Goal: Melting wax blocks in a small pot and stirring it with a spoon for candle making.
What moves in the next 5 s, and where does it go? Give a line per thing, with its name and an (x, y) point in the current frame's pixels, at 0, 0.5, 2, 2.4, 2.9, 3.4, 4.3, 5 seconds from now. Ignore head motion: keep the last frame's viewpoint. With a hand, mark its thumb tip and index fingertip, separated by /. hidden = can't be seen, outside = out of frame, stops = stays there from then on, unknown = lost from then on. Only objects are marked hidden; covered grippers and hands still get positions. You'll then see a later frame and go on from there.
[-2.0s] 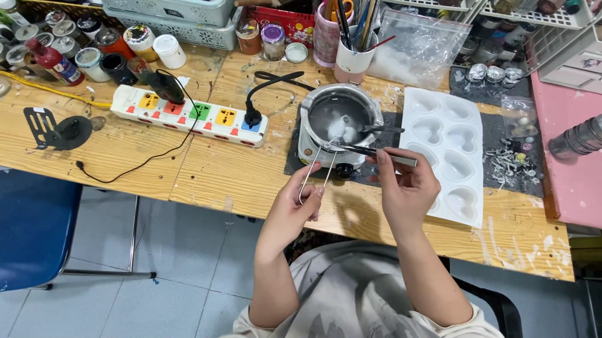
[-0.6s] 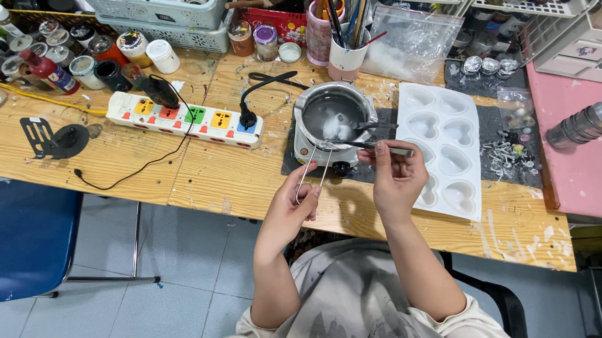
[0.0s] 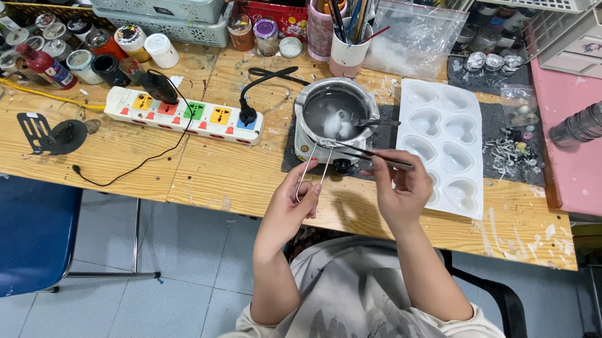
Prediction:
metal tweezers: (374, 157) (367, 156) (571, 182) (377, 118) (362, 91) (366, 82) (360, 99) (367, 86)
right hand: (380, 158)/(386, 151) (371, 158)/(376, 153) (569, 180)/(577, 181) (366, 126)/(371, 115) (358, 103)/(360, 90) (361, 91)/(363, 80) (361, 108)/(364, 96) (364, 92)/(367, 83)

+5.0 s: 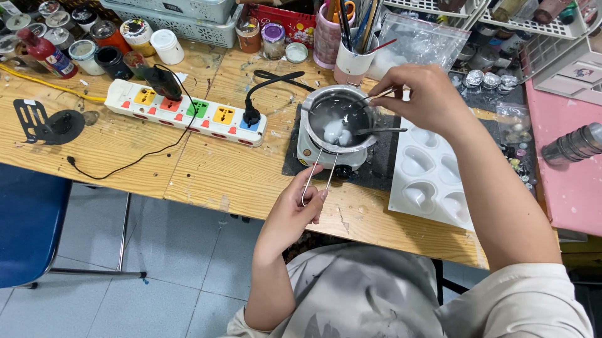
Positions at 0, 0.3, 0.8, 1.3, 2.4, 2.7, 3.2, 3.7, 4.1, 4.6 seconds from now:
metal tweezers: (376, 97) (383, 104) (372, 111) (382, 98) (390, 113) (387, 111) (387, 101) (374, 107) (376, 107) (382, 100)
left hand: (326, 196)/(324, 168) (327, 196)/(325, 168) (326, 196)/(324, 168) (326, 195)/(324, 169) (334, 200)/(330, 170) stops
right hand: (373, 103)/(376, 94) (379, 115)/(381, 107) (375, 117)/(374, 108) (379, 103)/(379, 94) (386, 119)/(386, 112) (386, 115)/(386, 106) (395, 102)/(391, 94) (374, 109)/(373, 100) (377, 111)/(375, 105) (384, 105)/(382, 96)

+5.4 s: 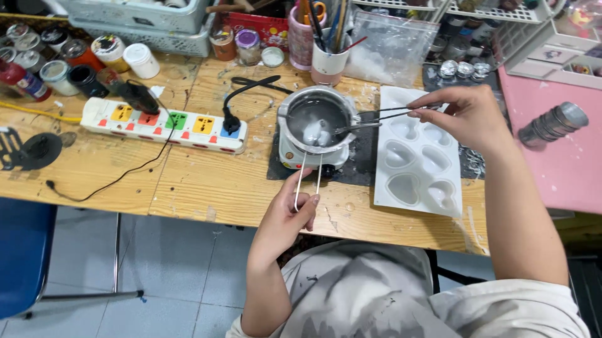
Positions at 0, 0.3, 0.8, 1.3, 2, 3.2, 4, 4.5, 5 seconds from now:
metal tweezers: (397, 112) (453, 134) (514, 187) (456, 193) stops
metal spoon: (356, 127) (356, 127) (356, 127) (356, 127) (319, 110) (336, 115) (333, 110) (335, 100) (324, 134)
small metal melting pot with wire handle: (318, 120) (318, 120) (317, 121) (309, 121) (303, 120) (306, 119) stops
left hand: (317, 199)/(313, 170) (314, 202)/(309, 171) (316, 201)/(312, 170) (321, 203)/(316, 174) (321, 196)/(323, 173) stops
right hand: (421, 111)/(416, 104) (473, 143)/(473, 135) (511, 192)/(516, 192) (466, 190)/(471, 192) (334, 117)/(329, 112) (364, 116)/(356, 119) (362, 98)/(349, 104) (375, 98)/(365, 103) (339, 129)/(339, 132)

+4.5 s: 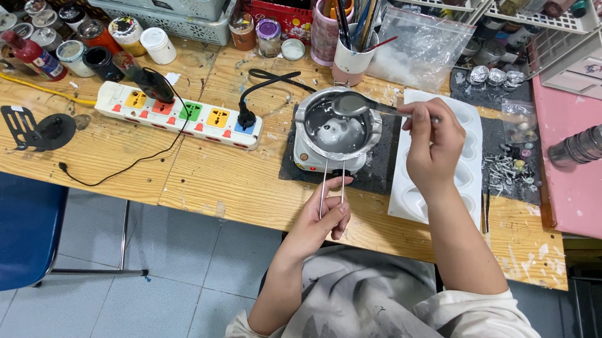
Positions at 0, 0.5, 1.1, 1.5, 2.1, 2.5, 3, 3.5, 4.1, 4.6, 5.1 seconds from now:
metal spoon: (374, 106) (360, 142) (363, 147) (351, 141) (368, 145) (356, 147) (373, 137) (373, 134) (367, 130) (369, 146) (367, 145)
right hand: (417, 107)/(404, 111) (374, 137)/(374, 140) (377, 139)/(370, 143) (392, 139)/(377, 141) (386, 148)/(381, 148) (398, 141)/(383, 145) (417, 145)/(404, 146) (397, 142)/(389, 143) (377, 143)/(375, 139) (392, 132)/(382, 141) (409, 126)/(392, 139)

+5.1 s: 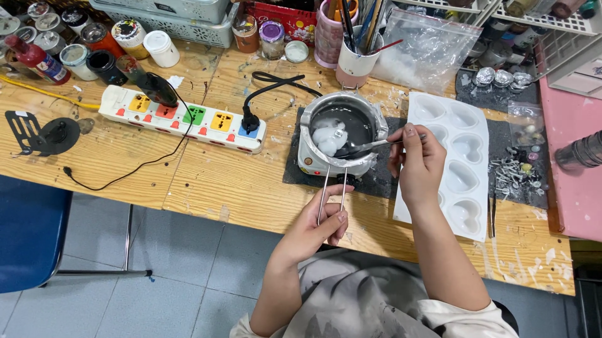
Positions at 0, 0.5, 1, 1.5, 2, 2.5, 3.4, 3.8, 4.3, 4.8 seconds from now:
metal spoon: (369, 146) (382, 139) (381, 137) (369, 149) (373, 150) (523, 158) (482, 145) (369, 135) (371, 143) (377, 141)
right hand: (411, 127)/(394, 140) (427, 128)/(411, 137) (439, 123)/(417, 135) (421, 152)/(403, 156) (424, 158)/(406, 158) (598, 200)/(568, 191) (540, 180)/(518, 172) (384, 144)/(378, 139) (408, 125)/(390, 137) (399, 123)/(390, 132)

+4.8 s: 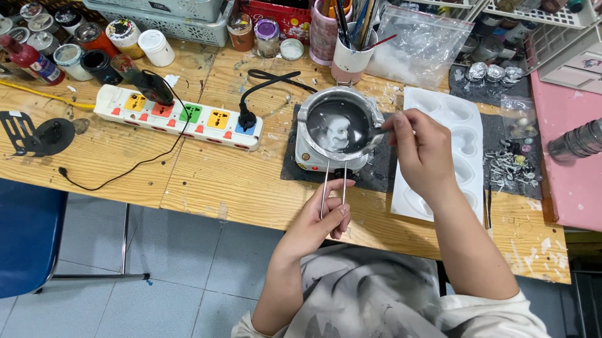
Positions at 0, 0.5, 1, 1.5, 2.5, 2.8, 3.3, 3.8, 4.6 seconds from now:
metal spoon: (378, 133) (374, 139) (369, 139) (369, 145) (366, 150) (364, 149) (364, 149) (364, 145) (374, 140)
right hand: (399, 116)/(390, 125) (394, 122)/(386, 133) (413, 117)/(395, 131) (428, 145)/(406, 151) (414, 167)/(399, 166) (411, 171)/(399, 168) (410, 174)/(399, 170) (410, 130)/(393, 140) (430, 128)/(408, 137)

